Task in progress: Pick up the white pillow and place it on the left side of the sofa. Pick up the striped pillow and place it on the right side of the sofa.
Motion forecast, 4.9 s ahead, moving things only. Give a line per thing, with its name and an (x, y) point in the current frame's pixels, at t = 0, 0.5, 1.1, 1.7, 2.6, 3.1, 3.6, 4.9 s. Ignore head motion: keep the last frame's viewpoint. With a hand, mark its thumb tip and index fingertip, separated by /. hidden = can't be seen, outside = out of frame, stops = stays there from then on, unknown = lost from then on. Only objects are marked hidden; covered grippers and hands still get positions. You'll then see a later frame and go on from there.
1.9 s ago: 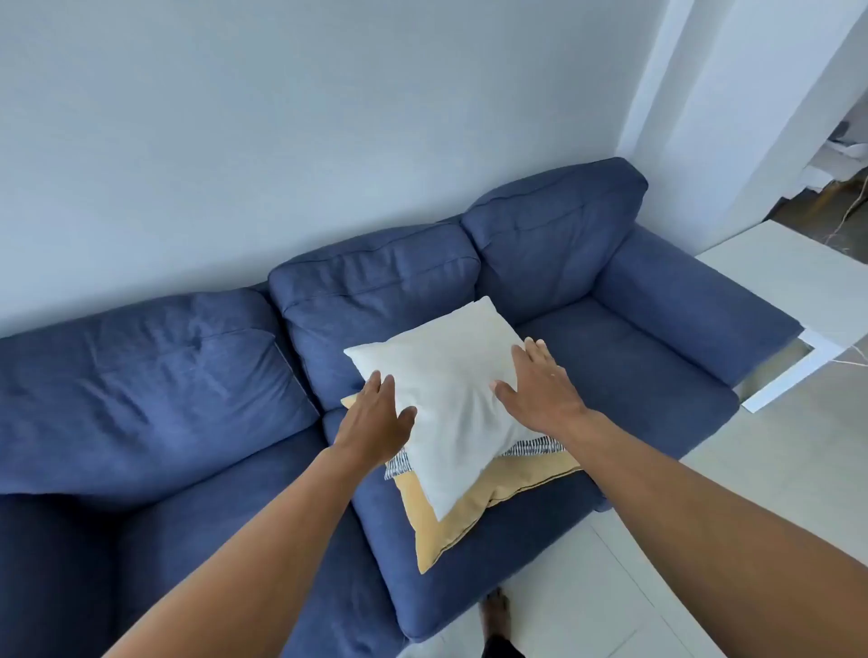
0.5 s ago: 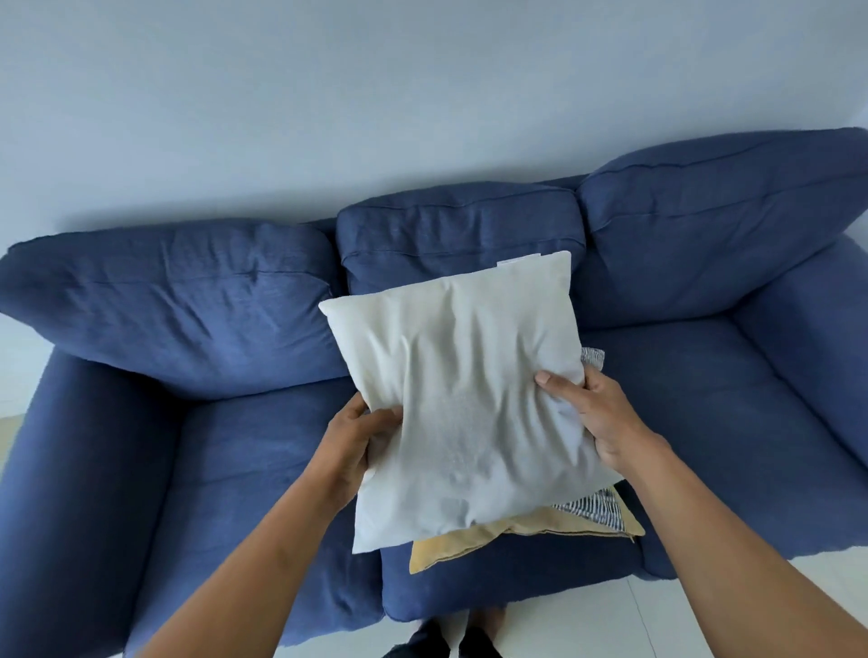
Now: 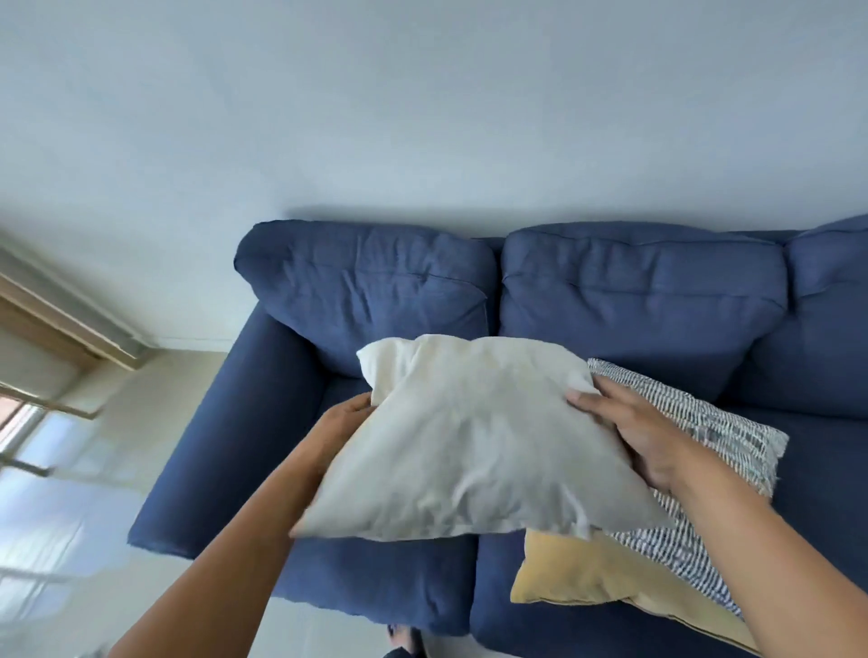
white pillow: (477, 441) (327, 382) (362, 362) (380, 357) stops
black and white striped pillow: (698, 468) (698, 468) (698, 468) (698, 468) (698, 468) (698, 468) (698, 468) (642, 496)
right hand: (560, 394)/(549, 378) (397, 373)/(381, 362) (395, 362)/(392, 357) (413, 349)/(416, 347) (407, 377)/(440, 371) (534, 488)/(583, 484) (718, 576)/(766, 570) (680, 513)/(675, 532)

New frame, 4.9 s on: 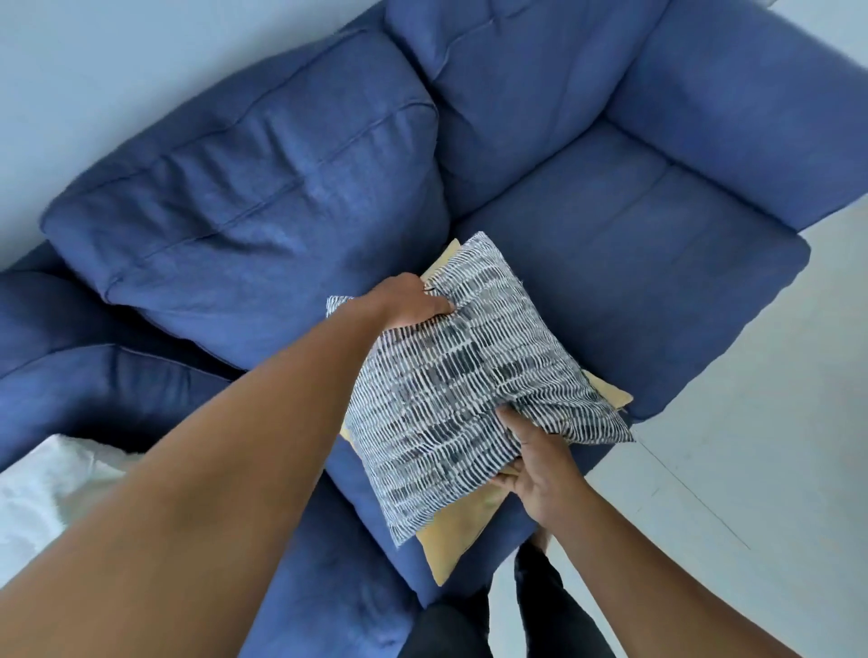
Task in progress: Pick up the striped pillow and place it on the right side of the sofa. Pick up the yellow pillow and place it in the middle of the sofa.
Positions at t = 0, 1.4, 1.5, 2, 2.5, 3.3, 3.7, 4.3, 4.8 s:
black and white striped pillow: (458, 384) (689, 199) (686, 171) (626, 126) (570, 142) (573, 131) stops
left hand: (454, 300)/(420, 302) (732, 184)/(689, 163) (720, 158)/(692, 133) (669, 104)/(636, 95) (601, 113)/(575, 127) (643, 123)/(594, 135) (630, 235)/(572, 256) (518, 526)/(474, 530) (396, 478)/(368, 486)
right hand: (491, 411)/(500, 416) outside outside (772, 40)/(770, 21) (660, 74)/(656, 68) (676, 70)/(651, 66) (673, 153)/(637, 138) (617, 372)/(587, 335) (501, 335)/(502, 312)

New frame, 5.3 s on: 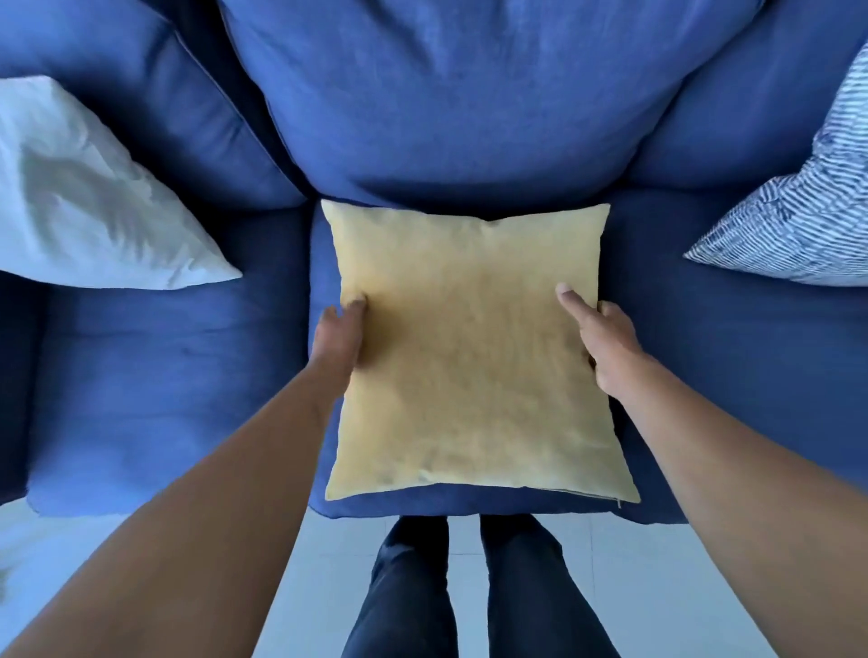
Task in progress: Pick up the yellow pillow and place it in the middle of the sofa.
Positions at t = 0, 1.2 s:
yellow pillow: (472, 350) (469, 177)
left hand: (365, 298)/(365, 319) (337, 225)/(347, 220)
right hand: (558, 278)/(576, 309) (569, 230)/(588, 226)

